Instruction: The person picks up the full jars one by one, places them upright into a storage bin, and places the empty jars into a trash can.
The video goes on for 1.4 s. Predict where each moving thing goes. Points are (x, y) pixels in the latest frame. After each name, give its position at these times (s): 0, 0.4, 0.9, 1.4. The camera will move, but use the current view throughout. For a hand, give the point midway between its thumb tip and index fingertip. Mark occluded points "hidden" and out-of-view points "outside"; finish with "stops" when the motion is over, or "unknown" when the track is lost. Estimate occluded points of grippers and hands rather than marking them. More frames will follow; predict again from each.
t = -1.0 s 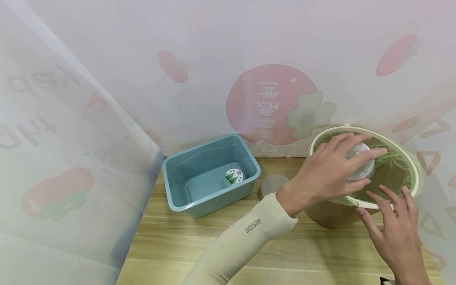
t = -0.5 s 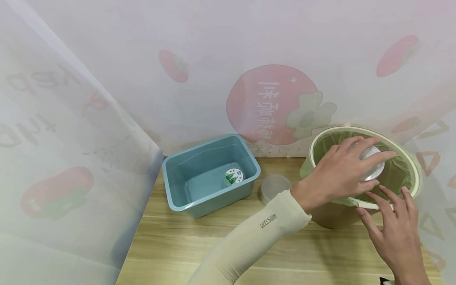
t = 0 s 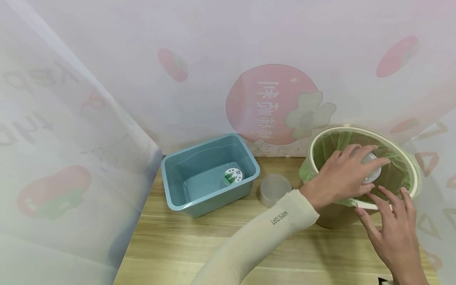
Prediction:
left hand: (370, 174) (365, 177) (359, 175) (346, 167)

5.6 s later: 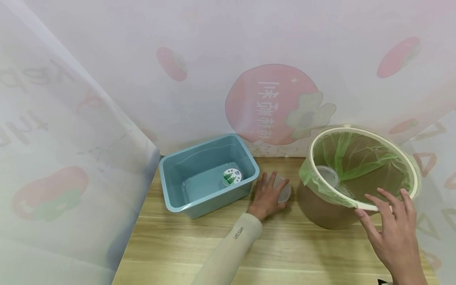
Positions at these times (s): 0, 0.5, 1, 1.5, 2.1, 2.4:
wide clear plastic jar: (279, 190) (280, 190) (281, 191) (282, 191) (283, 173) (292, 163)
left hand: (279, 191) (277, 190) (280, 190) (282, 192) (285, 174) (295, 164)

